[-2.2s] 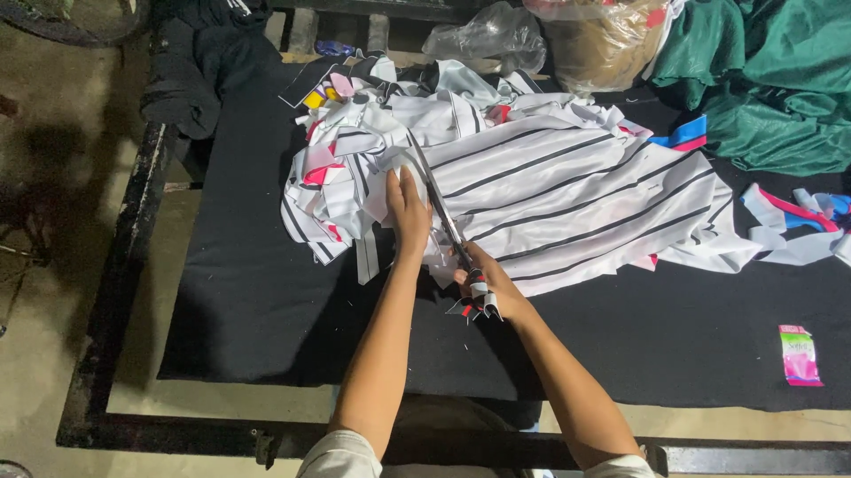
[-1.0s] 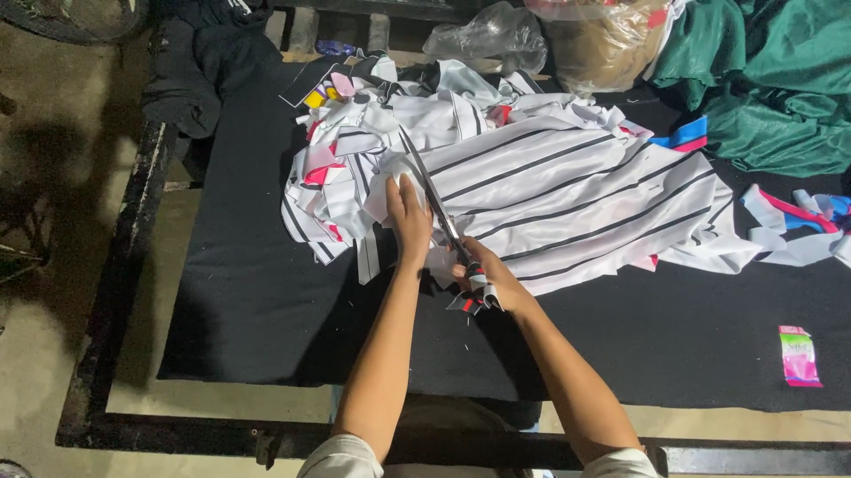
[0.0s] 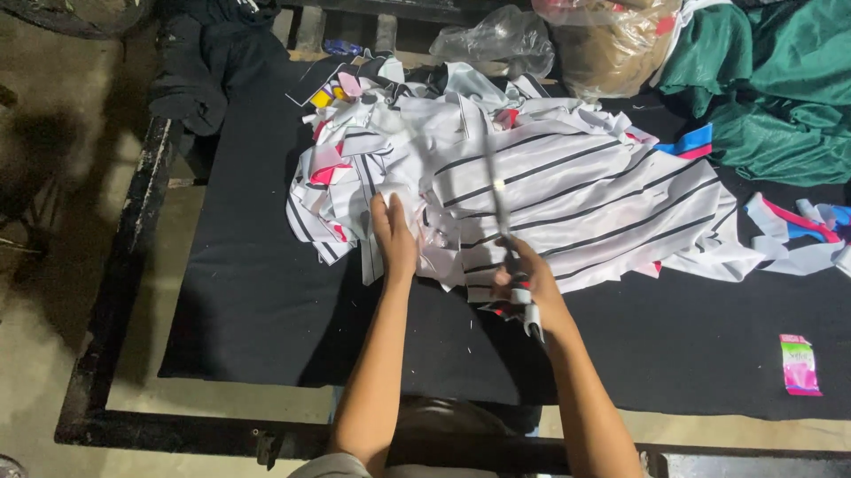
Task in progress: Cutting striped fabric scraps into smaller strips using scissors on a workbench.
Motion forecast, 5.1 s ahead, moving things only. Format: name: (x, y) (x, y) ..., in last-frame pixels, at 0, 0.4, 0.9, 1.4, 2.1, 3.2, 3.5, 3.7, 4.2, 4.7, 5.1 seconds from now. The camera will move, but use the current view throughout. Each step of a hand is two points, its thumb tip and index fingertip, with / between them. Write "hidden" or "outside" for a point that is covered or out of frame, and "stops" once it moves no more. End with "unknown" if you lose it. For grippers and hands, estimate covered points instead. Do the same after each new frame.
large tailor's scissors: (503, 223) (536, 229) (633, 229) (622, 245) (621, 260) (628, 323) stops
white fabric with black stripes: (572, 206) (572, 206) (572, 206) (572, 206) (572, 206) (572, 206) (572, 206) (532, 207) (593, 219) (580, 234) (602, 241)
plain white fabric strip: (406, 199) (490, 258) (481, 302) (463, 265) (479, 255) (404, 124) (359, 124) (359, 124) hidden hidden hidden
left hand: (392, 198)/(398, 199) (493, 259)/(495, 255) (488, 296)/(489, 293) (471, 249)/(475, 250) (485, 255)/(484, 233) (453, 260)/(465, 252) (446, 260)/(458, 247) (440, 248)/(446, 230) (471, 236)/(433, 183) (480, 224)/(486, 231) (539, 279)/(525, 300)
right hand: (490, 278)/(492, 247) (493, 283)/(518, 252) (567, 262)/(603, 243) (593, 292)/(636, 267) (602, 309)/(623, 296) (419, 81)/(426, 91) (431, 88)/(440, 66) (496, 150)/(495, 121) (492, 201)/(485, 198) (558, 242)/(585, 203) (578, 215)/(560, 192)

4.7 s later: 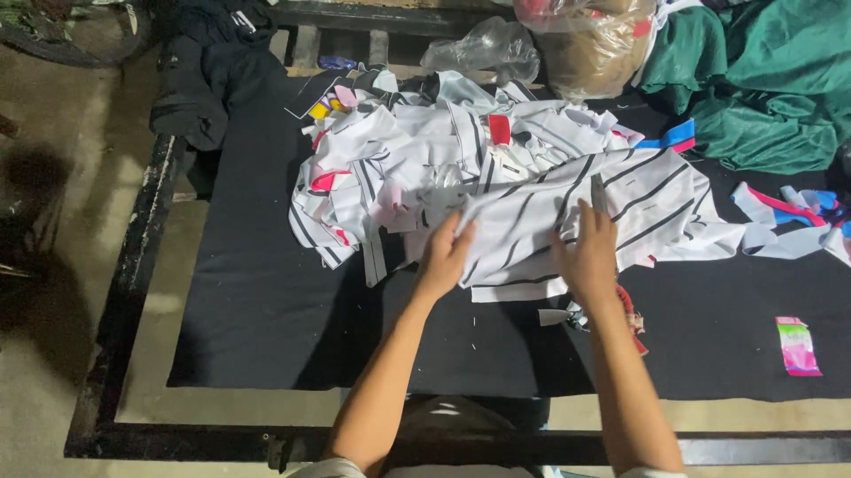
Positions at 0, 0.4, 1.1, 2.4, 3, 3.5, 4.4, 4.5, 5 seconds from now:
white fabric with black stripes: (572, 223) (593, 229) (629, 89) (484, 93) (543, 175) (656, 143) (441, 194) (441, 194) (461, 194)
left hand: (476, 220)/(483, 227) (535, 267)/(523, 288) (486, 152)/(495, 121) (197, 41)/(184, 30) (510, 281)/(500, 275) (502, 185)/(515, 121) (338, 210)/(273, 207) (346, 210)/(284, 196) (456, 183)/(455, 176)
right hand: (552, 235)/(576, 197) (571, 210)/(551, 188) (719, 23)/(753, 48) (680, 117)/(710, 94) (659, 116)/(637, 118) (828, 76)/outside (477, 154)/(488, 81) (511, 167)/(511, 131) (588, 179)/(589, 162)

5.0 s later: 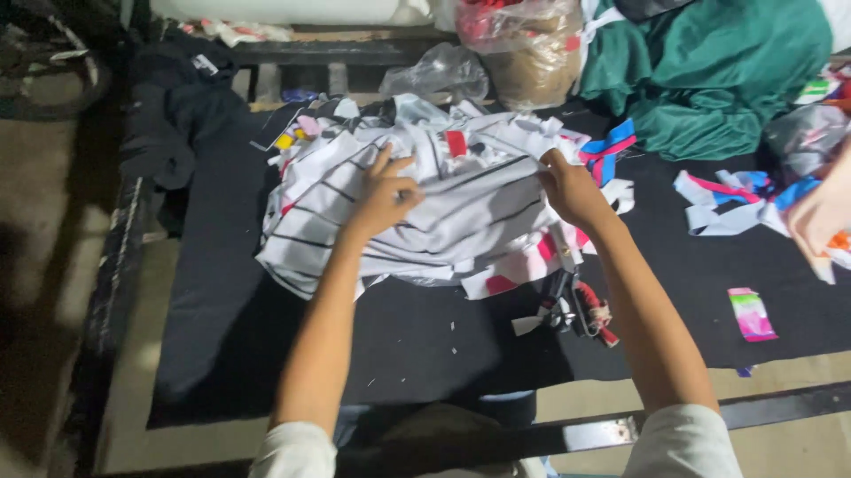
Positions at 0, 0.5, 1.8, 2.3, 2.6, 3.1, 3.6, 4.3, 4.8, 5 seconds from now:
white fabric with black stripes: (425, 206) (404, 175) (365, 227) (393, 202) (375, 207) (385, 224) (384, 220) (387, 214) (384, 221) (386, 222)
left hand: (419, 196)/(418, 189) (288, 95)/(279, 90) (298, 144)/(293, 135) (382, 54)/(379, 47) (441, 159)/(427, 126) (491, 272)/(500, 308) (447, 244)/(468, 238) (443, 247)/(471, 240) (456, 264)/(473, 264) (463, 264)/(480, 273)
right hand: (540, 181)/(538, 165) (543, 141)/(545, 134) (437, 254)/(442, 259) (455, 219)/(450, 226) (480, 233)/(487, 235) (491, 232)/(492, 239) (497, 236)/(503, 239) (556, 301)/(579, 294) (571, 317)/(576, 306) (561, 312)/(558, 310)

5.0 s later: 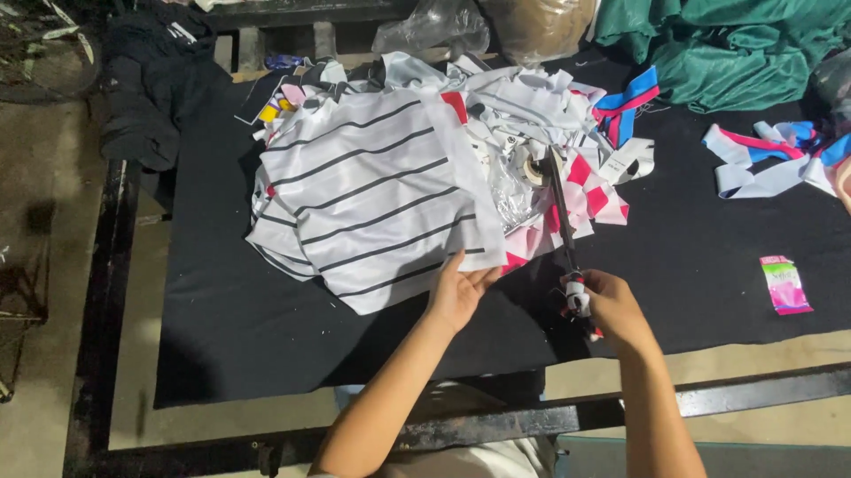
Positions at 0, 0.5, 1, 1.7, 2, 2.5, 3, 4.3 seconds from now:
large tailor's scissors: (565, 236) (566, 245) (555, 245) (516, 211) stops
white fabric with black stripes: (375, 199) (377, 177) (351, 189) (343, 188) (338, 186) (348, 187) (341, 192) (379, 184)
left hand: (459, 242)/(479, 250) (344, 68)/(370, 62) (425, 219)/(431, 227) (424, 230)/(424, 234) (418, 238)/(418, 241) (419, 259)/(420, 261) (416, 241)/(421, 242) (464, 244)/(479, 251)
right hand: (565, 292)/(563, 288) (566, 292)/(554, 285) (561, 290)/(549, 280) (451, 219)/(464, 193) (368, 170)/(399, 168) (350, 153)/(364, 165) (390, 85)/(397, 109) (475, 96)/(489, 88)

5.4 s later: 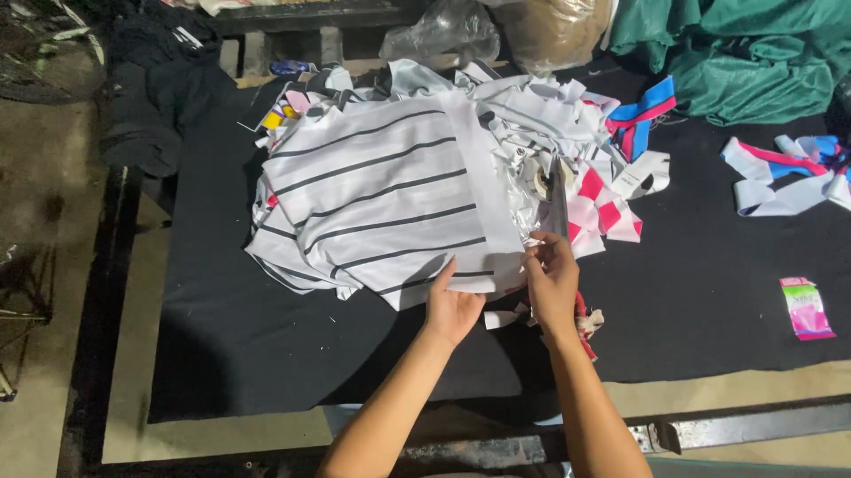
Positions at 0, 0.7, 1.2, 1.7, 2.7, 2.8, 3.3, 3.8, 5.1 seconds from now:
large tailor's scissors: (560, 228) (562, 249) (570, 277) (536, 380) (519, 370) (517, 370) (513, 353) (505, 337) (502, 336)
left hand: (456, 253)/(471, 249) (460, 255)/(470, 247) (475, 263)/(475, 253) (478, 263)/(477, 255) (484, 267)/(479, 266) (486, 271)/(480, 261) (484, 276)/(485, 272) (478, 276)/(482, 270) (468, 266)/(473, 262)
right hand: (526, 259)/(531, 238) (539, 311)/(565, 305) (572, 322)/(571, 327) (575, 470)/(537, 457) (533, 454)/(528, 435) (541, 445)/(527, 430) (519, 417)/(511, 420) (510, 415)/(504, 407) (513, 411)/(504, 415)

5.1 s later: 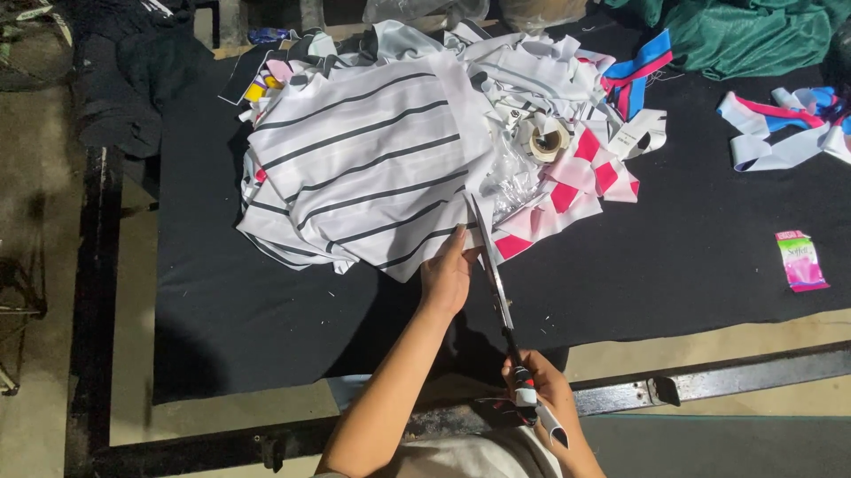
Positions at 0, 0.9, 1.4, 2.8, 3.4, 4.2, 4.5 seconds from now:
large tailor's scissors: (500, 300) (510, 308) (503, 281) (503, 280) (498, 260) stops
left hand: (463, 233)/(469, 229) (470, 237)/(477, 229) (468, 240)/(480, 236) (469, 241)/(483, 239) (470, 242)/(471, 230) (469, 247)/(476, 233) (467, 262)/(473, 251)
right hand: (514, 372)/(504, 376) (512, 383)/(507, 375) (507, 354)/(508, 350) (511, 362)/(507, 350) (500, 330)/(507, 332) (504, 323)/(508, 332) (501, 328)/(503, 343)

